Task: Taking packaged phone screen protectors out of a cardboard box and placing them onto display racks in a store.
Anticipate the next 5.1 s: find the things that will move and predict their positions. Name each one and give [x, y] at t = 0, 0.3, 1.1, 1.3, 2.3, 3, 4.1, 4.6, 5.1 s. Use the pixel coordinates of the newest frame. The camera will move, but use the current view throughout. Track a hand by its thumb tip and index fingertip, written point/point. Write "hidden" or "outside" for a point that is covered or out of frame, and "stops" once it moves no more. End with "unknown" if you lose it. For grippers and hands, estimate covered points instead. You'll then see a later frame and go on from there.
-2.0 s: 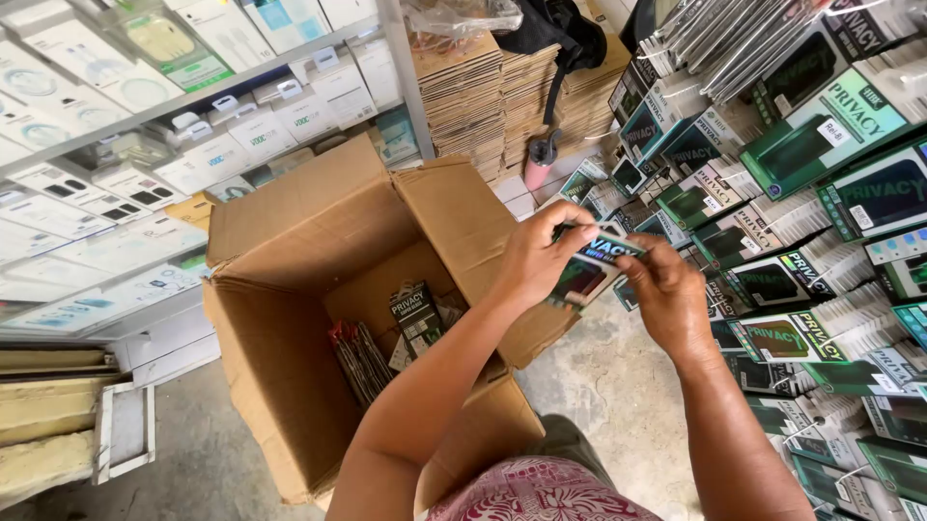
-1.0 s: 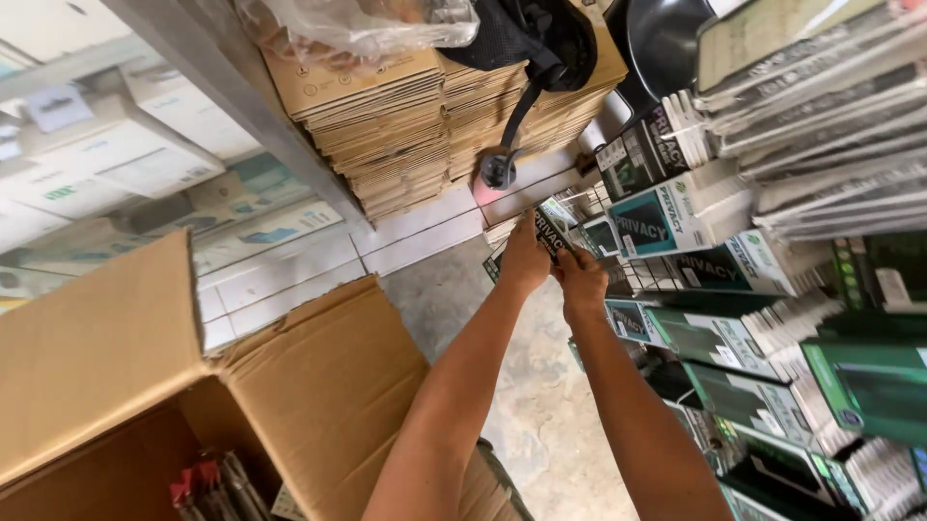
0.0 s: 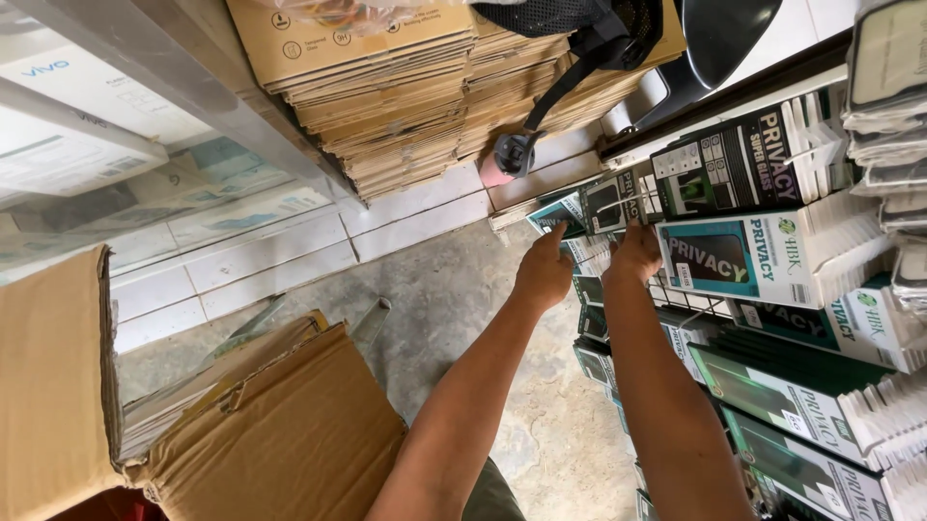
privacy screen protector package: [277, 472] [277, 472] [277, 472] [277, 472] [277, 472] [277, 472] outside outside outside
left hand: [566, 255]/[562, 222] [568, 255]/[562, 222] [579, 290]/[571, 246] [559, 364]/[556, 307] outside/[205, 494] [281, 494]/[200, 465] outside outside outside
right hand: [637, 220]/[639, 220] [609, 217]/[625, 200] [569, 303]/[578, 275] [544, 369]/[540, 340] outside outside outside outside outside

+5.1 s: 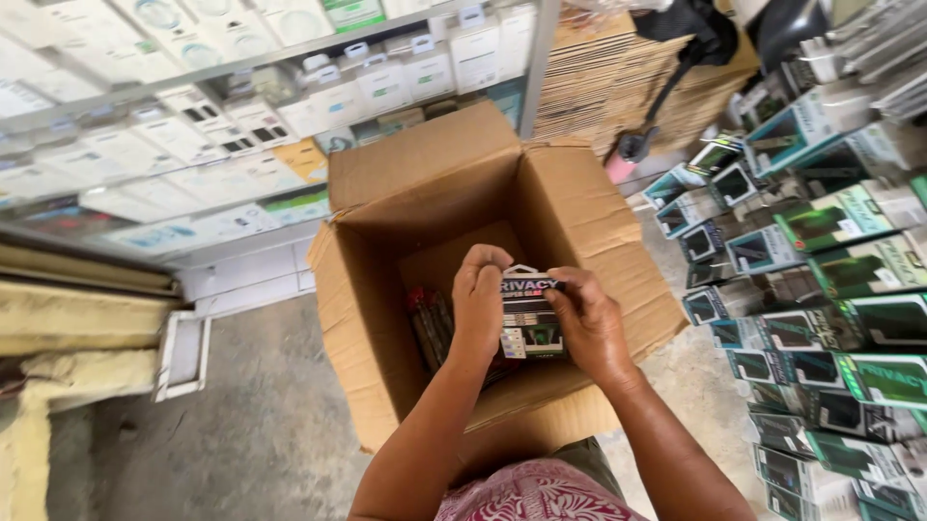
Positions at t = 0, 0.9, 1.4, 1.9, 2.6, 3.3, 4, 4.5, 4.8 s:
privacy screen protector package: [530, 314] [723, 182] [690, 169] [692, 154] [717, 156] stops
left hand: [494, 273]/[510, 267] [728, 174]/[736, 144] [708, 166]/[707, 133] [698, 167]/[699, 137] [690, 166]/[686, 142] [714, 164]/[701, 147] [615, 205]/[624, 186] [503, 271]/[504, 268] [520, 298]/[483, 275]
right hand: [552, 293]/[558, 275] [751, 188]/[756, 176] [719, 165]/[717, 162] [711, 157]/[708, 156] [727, 172]/[741, 166] [715, 175]/[717, 167] [635, 245]/[625, 229] [526, 285]/[520, 275] [526, 285]/[523, 275]

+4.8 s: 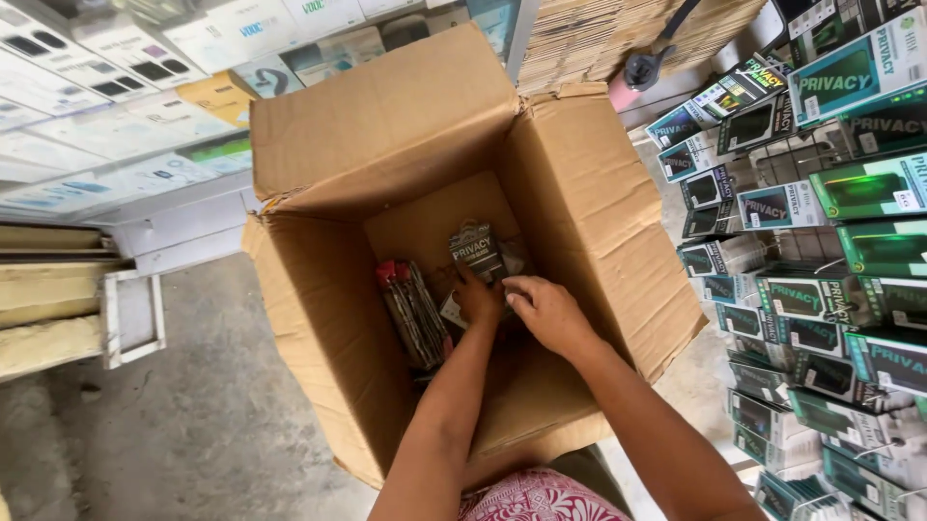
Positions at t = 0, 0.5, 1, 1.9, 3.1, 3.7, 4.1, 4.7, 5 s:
privacy screen protector package: [479, 262] [479, 262] [476, 297] [499, 328] [638, 282] [792, 110] [732, 96] [713, 82] [736, 63]
left hand: [502, 280]/[459, 256] [505, 285]/[451, 255] [456, 297]/[493, 286] [460, 327]/[490, 308] [624, 246]/[624, 230] [796, 120]/[840, 41] [748, 106]/[746, 53] [730, 99]/[734, 60] [725, 98]/[729, 63]
right hand: [511, 296]/[506, 280] [512, 290]/[510, 272] [523, 279]/[518, 259] [553, 284]/[550, 263] [687, 261]/[684, 239] [831, 122]/[829, 117] [764, 102]/[761, 98] [737, 86]/[736, 85] [751, 79]/[747, 85]

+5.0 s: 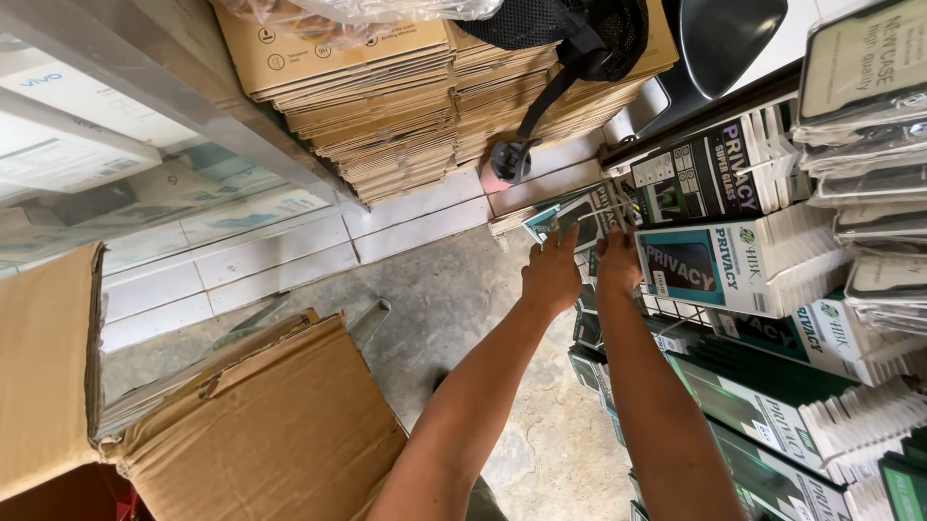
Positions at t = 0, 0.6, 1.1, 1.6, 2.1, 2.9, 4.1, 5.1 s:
privacy screen protector package: [587, 217] [597, 213] [605, 220] stops
privacy screen protector package: [251, 490] [251, 490] [251, 490] [251, 490] [251, 490] [251, 490] outside outside
left hand: [569, 269]/[572, 224] [573, 269]/[568, 228] [582, 327]/[570, 279] outside [215, 506]/[220, 480] [285, 483]/[220, 453] outside outside
right hand: [614, 223]/[612, 226] [624, 228]/[624, 227] [587, 314]/[585, 296] outside outside outside outside outside

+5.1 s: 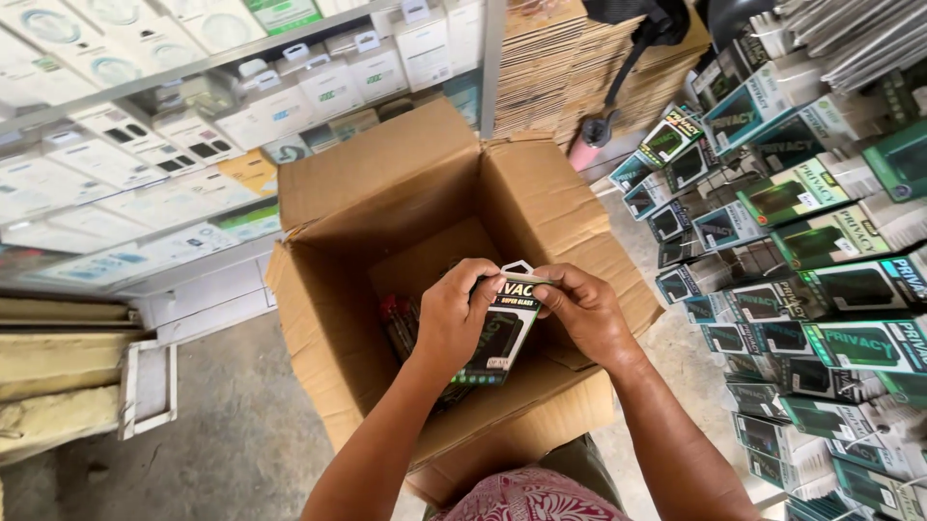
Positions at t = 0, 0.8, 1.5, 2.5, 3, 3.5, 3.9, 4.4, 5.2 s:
privacy screen protector package: [497, 329] [673, 179] [657, 146] [666, 132] stops
left hand: [499, 278]/[492, 271] [682, 153]/[704, 119] [666, 156]/[665, 122] [664, 147]/[664, 122] [682, 137]/[673, 115] [523, 190]/[529, 174] [477, 294]/[463, 280] [495, 297]/[455, 274] [465, 306]/[438, 276]
right hand: [539, 295]/[532, 280] [713, 176]/[714, 166] [683, 141]/[679, 135] [686, 131]/[687, 120] [664, 154]/[674, 142] [605, 233]/[595, 221] [494, 294]/[488, 275] [494, 275]/[490, 255] [494, 278]/[484, 272]

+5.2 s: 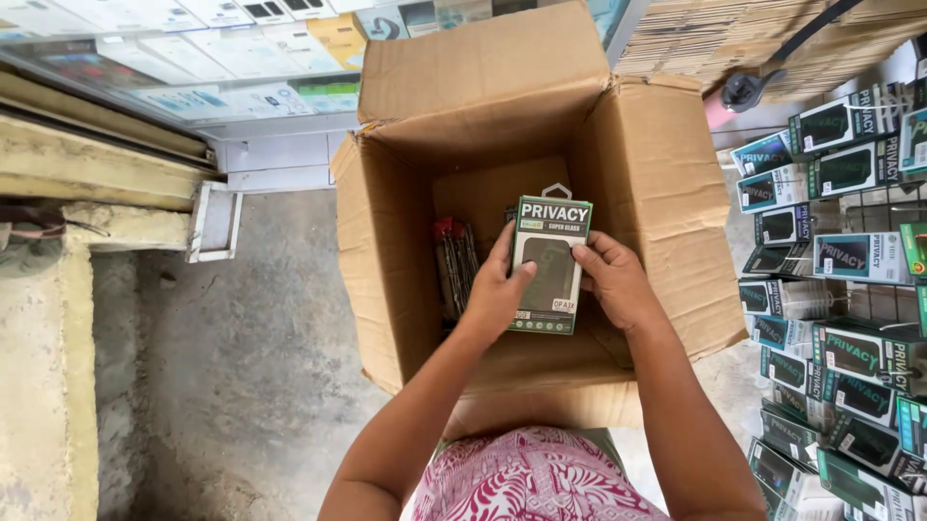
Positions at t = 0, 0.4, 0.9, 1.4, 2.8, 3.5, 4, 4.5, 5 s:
privacy screen protector package: [549, 265] [554, 269] [582, 268] [750, 268] [843, 123] [864, 120] [839, 123] stops
left hand: [537, 264]/[517, 220] [524, 274]/[538, 250] [553, 297]/[572, 285] [717, 255]/[731, 229] [838, 145]/[861, 111] [837, 145]/[856, 113] [864, 147]/[877, 109] [782, 138]/[822, 103] [531, 224]/[527, 212]
right hand: [578, 244]/[568, 233] [593, 254]/[602, 209] [654, 289]/[663, 288] [814, 284]/[839, 261] [875, 132]/[874, 121] [895, 127]/[897, 116] [842, 157]/[874, 139] [802, 187]/[798, 167] [577, 241]/[574, 218]

